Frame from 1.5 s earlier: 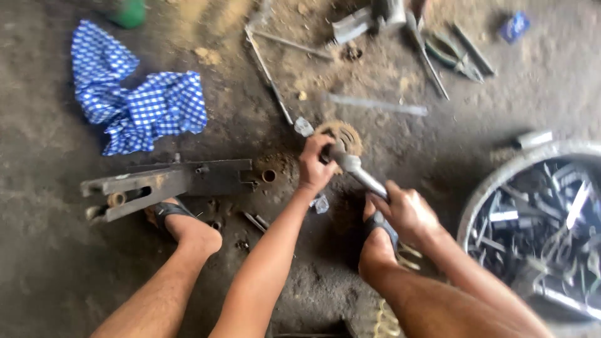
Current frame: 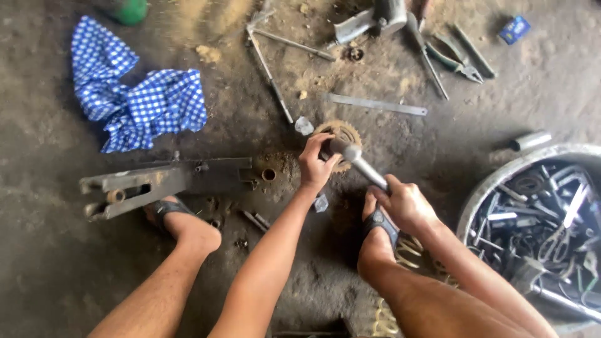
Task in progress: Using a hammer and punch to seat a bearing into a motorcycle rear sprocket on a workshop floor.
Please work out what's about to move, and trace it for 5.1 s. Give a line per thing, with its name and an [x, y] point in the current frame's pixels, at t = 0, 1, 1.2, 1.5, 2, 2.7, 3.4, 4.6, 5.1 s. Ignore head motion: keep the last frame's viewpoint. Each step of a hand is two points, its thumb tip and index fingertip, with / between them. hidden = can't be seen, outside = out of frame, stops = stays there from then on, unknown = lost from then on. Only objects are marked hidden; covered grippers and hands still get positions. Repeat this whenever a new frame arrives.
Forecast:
T-shaped steel hammer: [362, 166] [429, 173] [378, 178] [370, 164] [388, 160] [370, 169] [474, 178] [424, 186] [373, 165]
right hand: [373, 194]/[384, 191] [408, 201]/[416, 208] [381, 202]/[388, 180] [375, 193]/[390, 201] [391, 191]/[396, 196] [373, 197]/[388, 206] [429, 207]/[419, 201] [396, 210]/[400, 205] [378, 194]/[391, 206]

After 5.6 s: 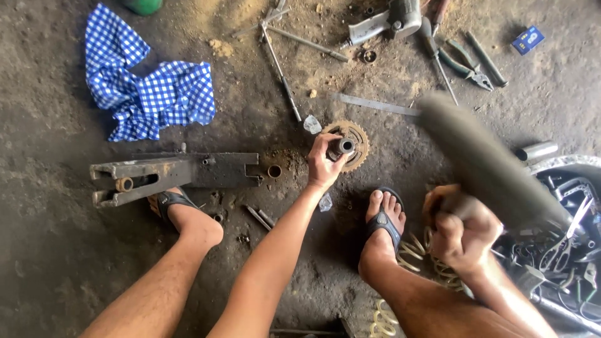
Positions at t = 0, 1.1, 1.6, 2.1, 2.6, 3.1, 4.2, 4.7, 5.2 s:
T-shaped steel hammer: [474, 178] [470, 210] [389, 169] [372, 171] [390, 165] [371, 167] [384, 163] [480, 207] [379, 170]
right hand: [429, 208]/[424, 202] [410, 208]/[412, 209] [392, 197]/[399, 212] [379, 198]/[388, 203] [396, 197]/[399, 210] [380, 192]/[390, 204] [388, 191]/[397, 212] [419, 209]/[413, 197] [386, 197]/[393, 213]

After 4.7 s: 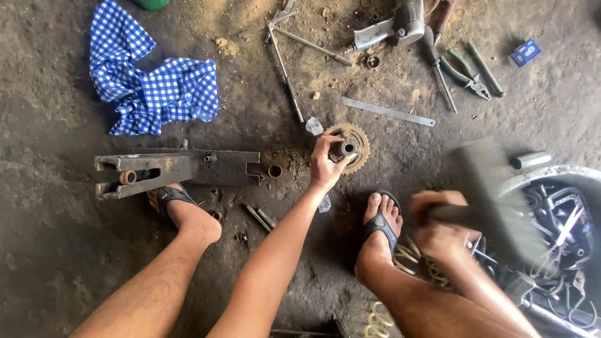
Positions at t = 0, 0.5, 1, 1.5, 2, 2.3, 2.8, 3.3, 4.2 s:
T-shaped steel hammer: [479, 208] [379, 172] [395, 176] [391, 170] [367, 174] [382, 168] [400, 162] [371, 166] [377, 173]
right hand: [419, 210]/[413, 198] [385, 198]/[393, 214] [388, 205]/[400, 209] [394, 196]/[397, 215] [379, 201]/[390, 210] [388, 193]/[393, 216] [404, 194]/[405, 212] [383, 194]/[387, 203] [385, 199]/[393, 216]

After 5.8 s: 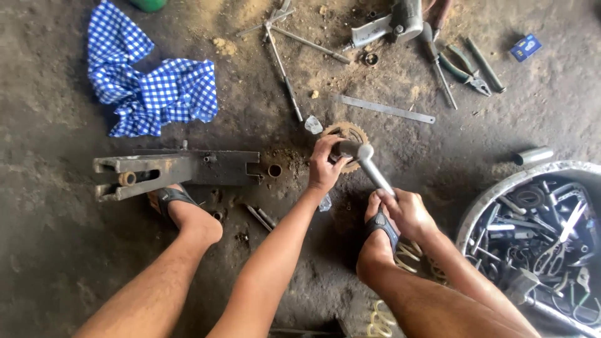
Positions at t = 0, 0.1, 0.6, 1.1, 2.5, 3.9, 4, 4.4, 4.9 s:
T-shaped steel hammer: [370, 167] [377, 164] [417, 152] [428, 171] stops
dark tubular socket punch: [338, 149] [342, 148] [292, 163] hidden hidden [334, 160] stops
rusty sprocket with hub and bearing: [345, 147] [345, 147] [345, 147] [348, 148] [427, 229] [419, 202] [420, 202] [415, 202] [399, 187]
left hand: [354, 157]/[342, 142] [354, 156]/[343, 142] [297, 167]/[290, 157] [319, 141]/[316, 136] [337, 191]/[331, 200] [338, 177]/[357, 152] [332, 185]/[358, 160] [312, 194]/[351, 164] [293, 163]/[341, 158]
right hand: [380, 198]/[387, 212] [389, 194]/[393, 212] [420, 174]/[431, 173] [356, 155]/[362, 156] [406, 247]/[392, 244] [405, 189]/[405, 190] [406, 190]/[405, 192] [406, 181]/[407, 184] [404, 170]/[402, 180]

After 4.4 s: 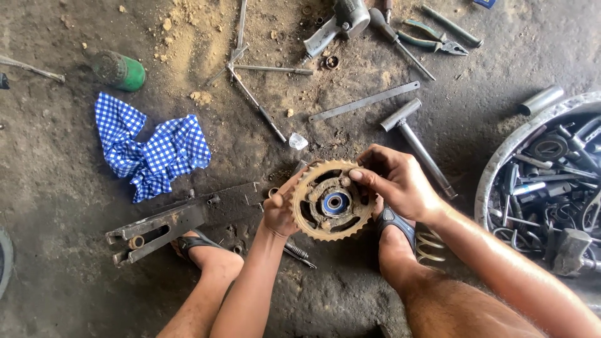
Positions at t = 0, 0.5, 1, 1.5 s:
rusty sprocket with hub and bearing: [332, 201] [325, 187] [332, 202] [331, 185]
left hand: [280, 206]/[320, 166] [263, 181]/[307, 164] [267, 188]/[320, 168] [260, 182]/[314, 162]
right hand: [349, 176]/[354, 178] [353, 164]/[358, 172] [346, 178]/[354, 177] [356, 163]/[361, 167]

